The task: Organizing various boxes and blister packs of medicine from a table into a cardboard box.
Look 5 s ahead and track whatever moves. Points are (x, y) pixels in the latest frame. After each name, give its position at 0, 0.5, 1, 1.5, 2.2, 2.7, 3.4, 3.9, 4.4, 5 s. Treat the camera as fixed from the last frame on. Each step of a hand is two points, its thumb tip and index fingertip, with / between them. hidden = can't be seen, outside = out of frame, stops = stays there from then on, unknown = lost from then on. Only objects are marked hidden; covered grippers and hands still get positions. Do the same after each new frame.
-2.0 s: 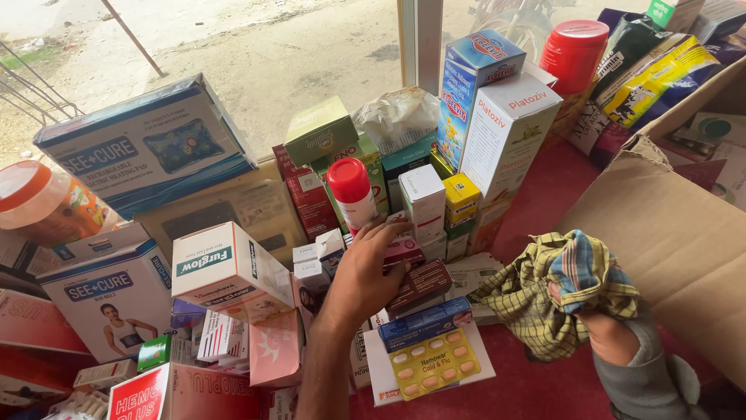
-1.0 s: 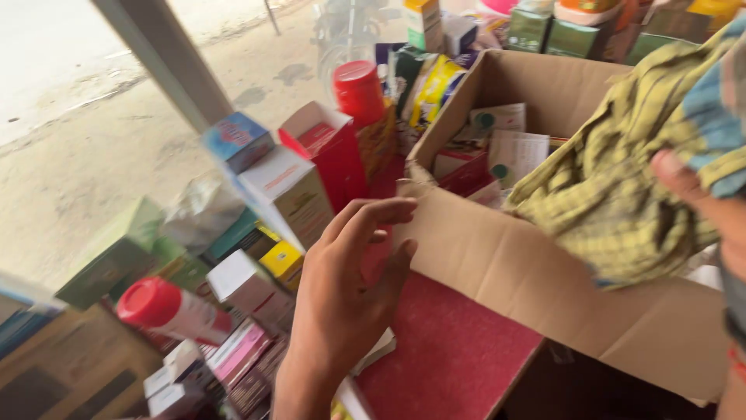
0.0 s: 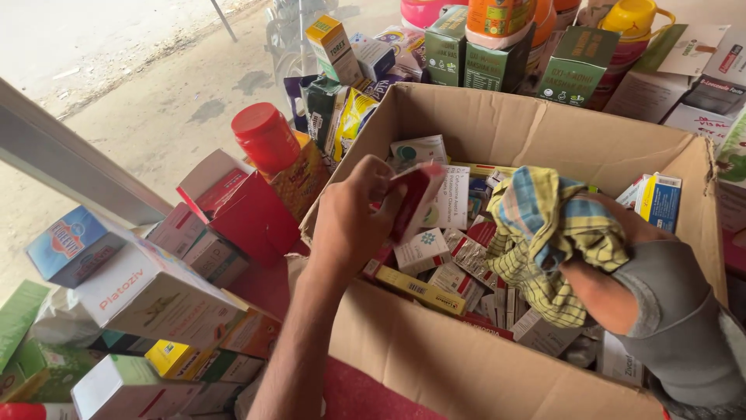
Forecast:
yellow and blue checked cloth: (550, 239) (342, 258) (177, 403) outside outside (247, 405) (254, 414) (274, 380) (278, 354) outside
maroon and white Silshine box: (410, 204) (272, 293) (158, 393) outside outside outside outside outside outside outside
left hand: (402, 194)/(390, 185) (221, 279)/(226, 277) outside/(159, 369) outside/(154, 398) outside/(163, 407) outside outside outside outside outside
right hand: (562, 262)/(563, 212) (364, 296)/(349, 228) outside/(161, 401) outside outside outside/(220, 384) outside/(221, 388) (252, 399)/(245, 362) (276, 354)/(256, 353) outside/(218, 414)

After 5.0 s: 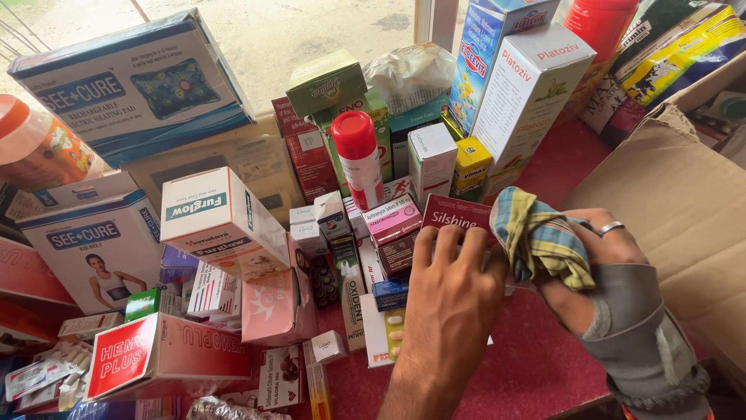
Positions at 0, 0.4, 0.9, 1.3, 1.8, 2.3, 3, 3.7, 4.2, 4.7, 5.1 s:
yellow and blue checked cloth: (539, 237) (533, 241) (540, 258) (570, 261) (556, 266) (646, 243) outside outside outside (583, 234) (527, 252)
maroon and white Silshine box: (460, 222) (452, 216) (445, 226) (381, 202) (409, 228) (380, 240) stops
white box with red stripe and teal dots: outside outside outside outside outside outside outside (711, 243) outside (511, 310) (514, 307)
left hand: (485, 274)/(492, 253) (483, 269)/(488, 253) (445, 259)/(458, 238) (387, 249)/(377, 205) (415, 259)/(412, 223) (495, 256)/(478, 206) outside (666, 250)/(702, 214) outside (500, 274)/(503, 254) (481, 253)/(465, 229)
right hand: (541, 274)/(545, 227) (550, 274)/(560, 207) (556, 266)/(546, 225) (591, 265)/(584, 227) (577, 271)/(570, 235) (672, 255)/(677, 200) outside outside outside (596, 274)/(589, 206) (561, 284)/(546, 231)

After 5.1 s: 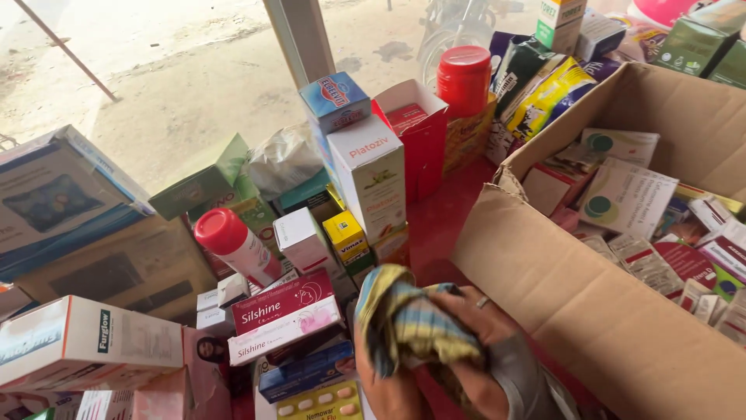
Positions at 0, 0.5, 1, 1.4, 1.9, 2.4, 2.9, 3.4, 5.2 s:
yellow and blue checked cloth: (414, 321) (447, 311) (440, 324) (457, 286) (453, 283) (460, 285) (480, 292) (476, 298) outside
white box with red stripe and teal dots: (441, 361) (440, 358) (391, 300) (420, 299) (416, 289) (399, 285) (365, 283) (303, 293) (301, 292)
left hand: (383, 320)/(374, 293) (415, 323)/(435, 302) (400, 303)/(383, 280) (429, 303)/(410, 273) (410, 293)/(406, 271) (403, 289)/(389, 272) (361, 319)/(318, 268) (279, 286)/(277, 256) (639, 202)/(609, 172)
right hand: (448, 350)/(429, 296) (450, 325)/(451, 279) (455, 325)/(442, 304) (467, 284)/(456, 263) (461, 283)/(453, 255) (468, 277)/(461, 246) (476, 270)/(457, 243) (491, 273)/(475, 246) outside

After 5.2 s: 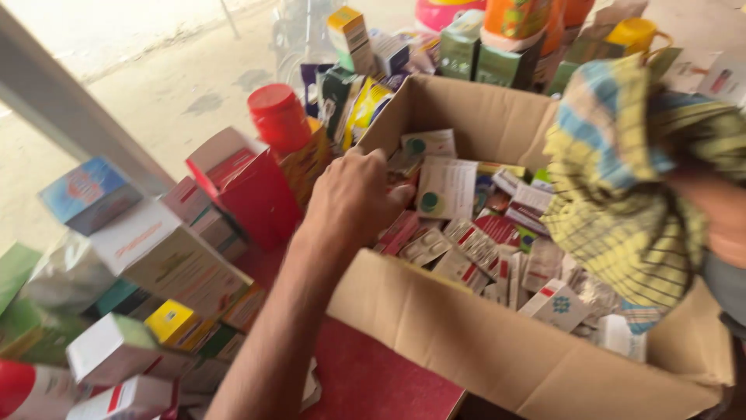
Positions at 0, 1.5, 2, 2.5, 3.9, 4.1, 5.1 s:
yellow and blue checked cloth: (624, 175) (514, 229) (521, 213) outside outside outside (367, 334)
yellow and silver blister packs: (402, 163) (413, 151) (343, 247) hidden hidden hidden outside
left hand: (410, 190)/(384, 170) (405, 162)/(400, 173) (331, 272)/(346, 257) outside outside outside outside
right hand: (675, 189)/(671, 169) (523, 237)/(513, 195) (543, 224)/(537, 171) outside outside outside/(242, 419) (385, 329)/(369, 298)

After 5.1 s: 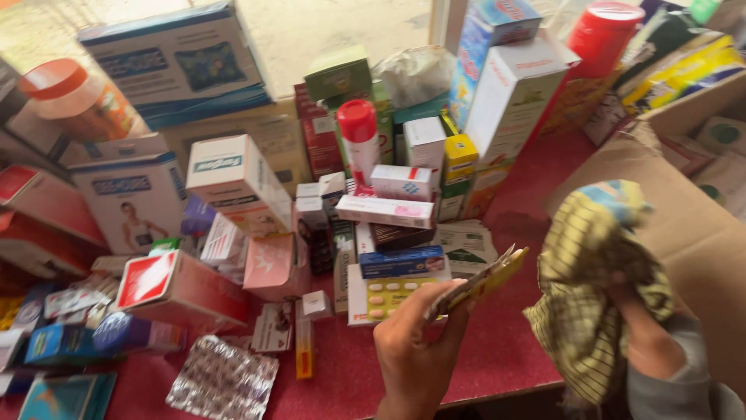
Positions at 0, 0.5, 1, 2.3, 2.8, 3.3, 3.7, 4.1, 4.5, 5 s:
yellow and blue checked cloth: (589, 280) (515, 281) outside (158, 406) (309, 312) (671, 276) outside outside outside (715, 236)
yellow and silver blister packs: (480, 283) (328, 312) (229, 386) hidden (193, 349) stops
white Ziopet box with red stripe and teal dots: outside outside outside outside outside outside outside outside outside (659, 272)
left hand: (472, 304)/(462, 284) (295, 338)/(284, 327) (195, 409)/(196, 406) (145, 389)/(137, 377) (226, 289)/(217, 281) outside outside outside outside (563, 280)/(552, 256)
right hand: (616, 287)/(611, 254) (543, 366)/(535, 339) outside/(245, 414) (196, 398)/(158, 358) (345, 319)/(337, 243) unknown

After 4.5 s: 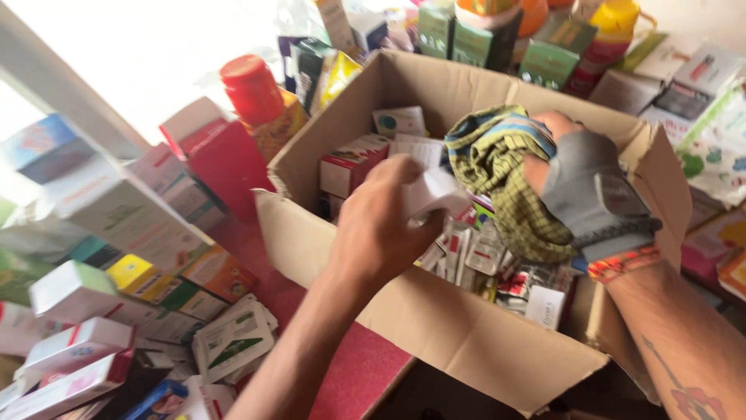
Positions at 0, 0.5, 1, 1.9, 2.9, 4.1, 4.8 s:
yellow and blue checked cloth: (504, 175) (310, 329) (255, 394) (293, 373) (335, 370) (333, 391) (305, 419)
white Ziopet box with red stripe and teal dots: (437, 195) (287, 391) outside (296, 406) outside outside outside
left hand: (448, 228)/(428, 185) (292, 382)/(291, 348) outside/(280, 390) (302, 395)/(275, 375) outside/(264, 418) outside outside
right hand: (528, 160)/(535, 127) (343, 372)/(308, 293) (255, 414)/(252, 378) (304, 391)/(298, 360) (333, 358)/(333, 336) (323, 364)/(323, 351) outside/(297, 367)

